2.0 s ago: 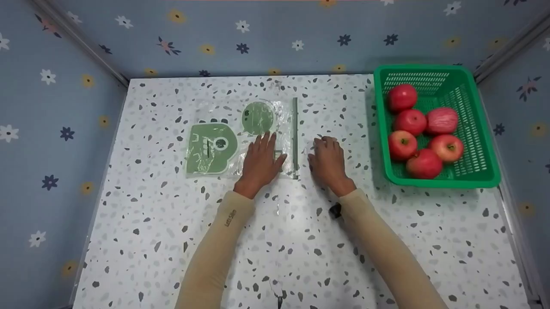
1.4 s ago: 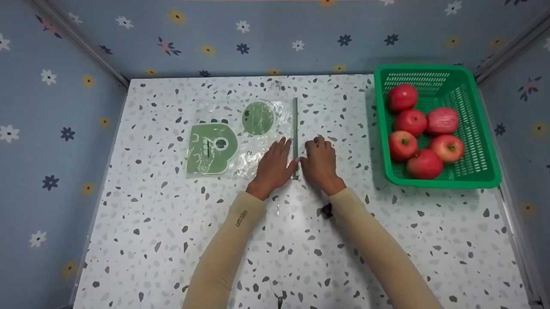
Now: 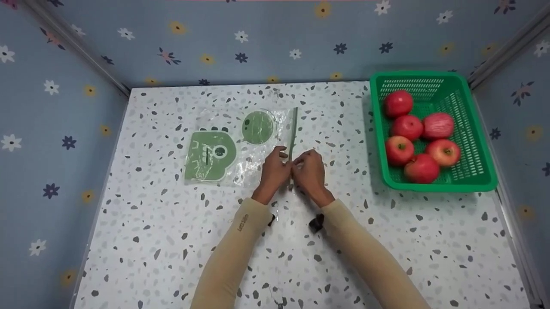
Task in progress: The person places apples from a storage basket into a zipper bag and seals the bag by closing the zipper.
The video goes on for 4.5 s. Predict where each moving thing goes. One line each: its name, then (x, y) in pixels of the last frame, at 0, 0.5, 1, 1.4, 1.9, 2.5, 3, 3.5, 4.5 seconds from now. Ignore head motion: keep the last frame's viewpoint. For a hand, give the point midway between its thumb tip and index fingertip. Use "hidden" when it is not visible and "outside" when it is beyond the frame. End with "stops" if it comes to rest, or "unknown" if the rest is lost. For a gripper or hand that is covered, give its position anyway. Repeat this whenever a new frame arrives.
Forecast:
clear zipper bag with green dinosaur print: (243, 147) (244, 147) (244, 147) (247, 148) (253, 147) (257, 146) stops
right hand: (286, 160) (286, 163) (290, 157) (295, 155) (301, 156) (305, 156) (307, 155) (317, 148) (385, 143)

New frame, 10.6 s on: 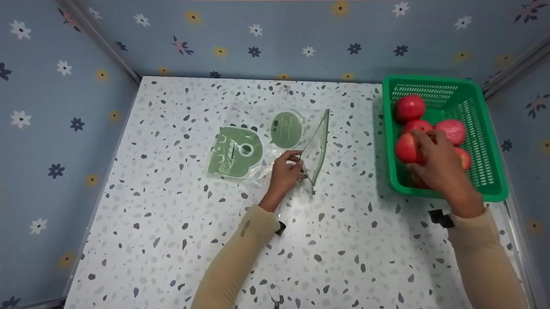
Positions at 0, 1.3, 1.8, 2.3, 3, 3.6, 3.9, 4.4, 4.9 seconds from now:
red apple: (410, 149) (369, 152) (351, 156) (341, 158) (329, 158) (323, 158) (322, 157) stops
right hand: (403, 143) (363, 150) (344, 155) (332, 156) (321, 157) (314, 155) stops

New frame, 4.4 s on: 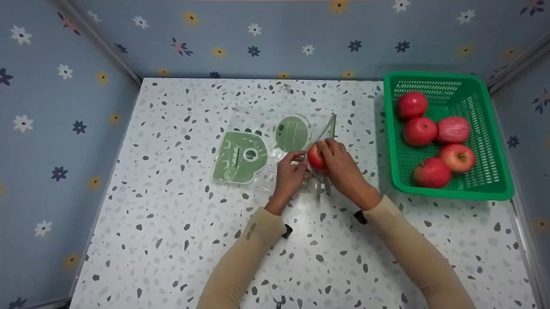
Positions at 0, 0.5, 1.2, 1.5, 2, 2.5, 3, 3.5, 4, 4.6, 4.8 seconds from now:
right hand: (313, 152) (313, 153) (312, 149) (311, 145) (310, 145) (319, 148) (344, 144) (365, 142) (385, 140) (409, 146) (415, 149)

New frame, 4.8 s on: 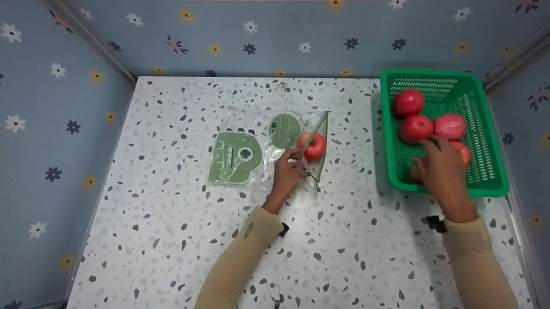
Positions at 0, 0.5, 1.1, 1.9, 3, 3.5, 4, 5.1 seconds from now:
red apple: (418, 172) (418, 172) (421, 169) (419, 168) (419, 164) (419, 155) (417, 150) (390, 138)
right hand: (412, 147) (426, 155) (416, 160) (413, 163) (413, 161) (417, 151) (417, 146) (390, 135)

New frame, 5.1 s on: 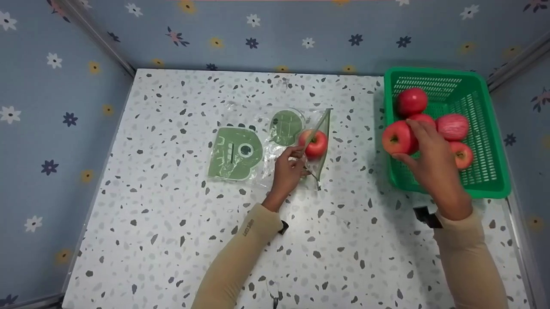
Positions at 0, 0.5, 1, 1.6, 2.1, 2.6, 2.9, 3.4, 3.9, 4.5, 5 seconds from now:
red apple: (400, 139) (379, 141) (360, 146) (347, 149) (342, 148) (341, 149) (338, 149) (330, 150) (324, 150) (318, 151) (316, 153)
right hand: (393, 135) (372, 136) (354, 141) (341, 144) (338, 144) (336, 144) (334, 145) (327, 145) (320, 145) (313, 146) (314, 149)

